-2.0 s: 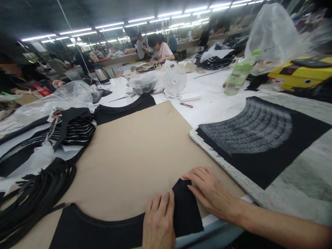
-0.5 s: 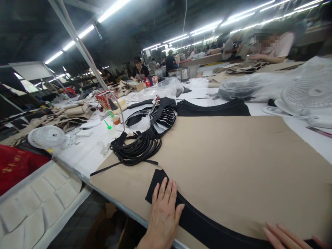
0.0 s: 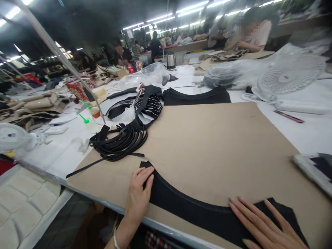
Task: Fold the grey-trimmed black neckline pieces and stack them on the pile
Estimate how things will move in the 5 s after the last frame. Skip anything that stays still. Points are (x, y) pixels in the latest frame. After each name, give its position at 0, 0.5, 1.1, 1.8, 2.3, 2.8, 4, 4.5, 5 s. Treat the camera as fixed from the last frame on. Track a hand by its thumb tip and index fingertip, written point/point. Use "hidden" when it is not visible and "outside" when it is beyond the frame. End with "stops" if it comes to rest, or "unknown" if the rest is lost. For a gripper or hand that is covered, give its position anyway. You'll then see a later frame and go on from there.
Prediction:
black neckline piece with folded edge: (192, 212) (197, 214) (192, 214) (193, 214) (197, 213) (194, 214) (213, 228) (221, 219) (204, 149)
left hand: (151, 175)/(154, 167) (155, 174)/(156, 163) (183, 213)/(192, 201) (185, 210)/(193, 201) unknown
right hand: (245, 236)/(231, 209) (242, 230)/(230, 202) (269, 227)/(252, 204) (265, 224)/(248, 209) (265, 227)/(245, 212) (256, 222)/(245, 205) outside (301, 231)/(297, 239) (267, 139)/(257, 141)

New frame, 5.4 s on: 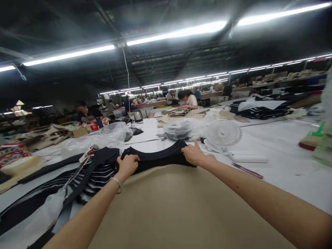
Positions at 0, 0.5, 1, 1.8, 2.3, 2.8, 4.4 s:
left hand: (135, 162)/(140, 161) (151, 179)/(153, 176) outside unknown

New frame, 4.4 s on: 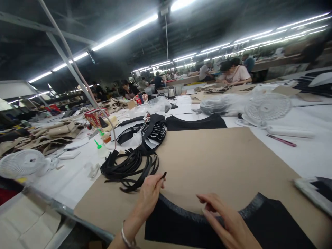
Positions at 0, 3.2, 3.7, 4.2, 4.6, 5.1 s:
narrow black strip: (147, 173) outside outside outside outside (224, 232)
left hand: (162, 179)/(166, 183) outside outside outside (211, 237)/(209, 245) (209, 223)/(208, 231)

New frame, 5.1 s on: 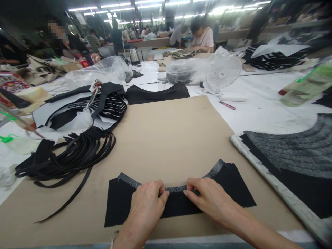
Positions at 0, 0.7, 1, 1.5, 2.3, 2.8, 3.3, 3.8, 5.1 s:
narrow black strip: (177, 194) (176, 194) (176, 193) (175, 194) (175, 194) (175, 195) (175, 194) (178, 196) (189, 195)
left hand: (165, 191)/(163, 199) (163, 190)/(163, 198) (163, 189)/(162, 197) (162, 190)/(162, 198) (162, 190)/(162, 198) (163, 191)/(162, 198) (163, 192)/(161, 199) (165, 192)/(169, 188) (174, 203)/(190, 193)
right hand: (188, 190)/(190, 198) (189, 191)/(190, 198) (189, 190)/(190, 197) (188, 190)/(189, 197) (188, 189)/(189, 197) (188, 191)/(190, 199) (188, 190)/(188, 196) (190, 190)/(190, 191) (222, 181)/(220, 185)

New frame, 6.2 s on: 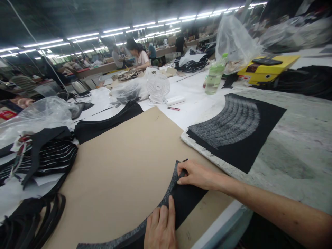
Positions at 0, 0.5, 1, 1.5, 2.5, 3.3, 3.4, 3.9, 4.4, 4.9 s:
narrow black strip: (154, 218) (157, 214) (156, 213) (145, 230) (141, 247) (146, 243) (147, 240) (146, 242) (141, 247) (162, 230)
left hand: (164, 219)/(171, 198) (165, 214)/(173, 195) (165, 213)/(172, 196) (173, 219)/(169, 200) outside outside outside outside outside outside/(157, 244)
right hand: (180, 181)/(181, 178) (181, 170)/(184, 174) (181, 169)/(179, 165) (178, 183)/(174, 176) outside (160, 241)/outside (161, 240)/(147, 248) (167, 240)/(151, 240) outside/(144, 248) (158, 223)/(156, 231)

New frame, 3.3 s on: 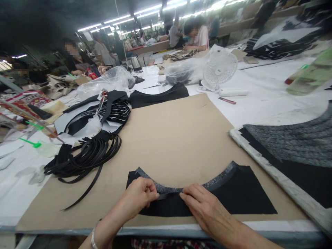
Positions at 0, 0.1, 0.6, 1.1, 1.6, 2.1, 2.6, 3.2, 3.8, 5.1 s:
narrow black strip: (177, 195) (178, 194) (178, 195) (176, 195) (197, 194) (212, 191) (186, 193) stops
left hand: (158, 192)/(155, 197) (156, 191)/(153, 196) (156, 190)/(154, 194) (158, 193)/(153, 199) (179, 208)/(188, 201) (180, 211)/(189, 199) (172, 208)/(180, 196) (148, 205)/(158, 193) (169, 197)/(172, 190) (167, 190)/(169, 194)
right hand: (191, 201)/(180, 201) (192, 200)/(179, 198) (197, 203)/(182, 196) (186, 207)/(179, 196) (196, 187)/(190, 192) (228, 182)/(219, 177) (207, 198)/(195, 197) stops

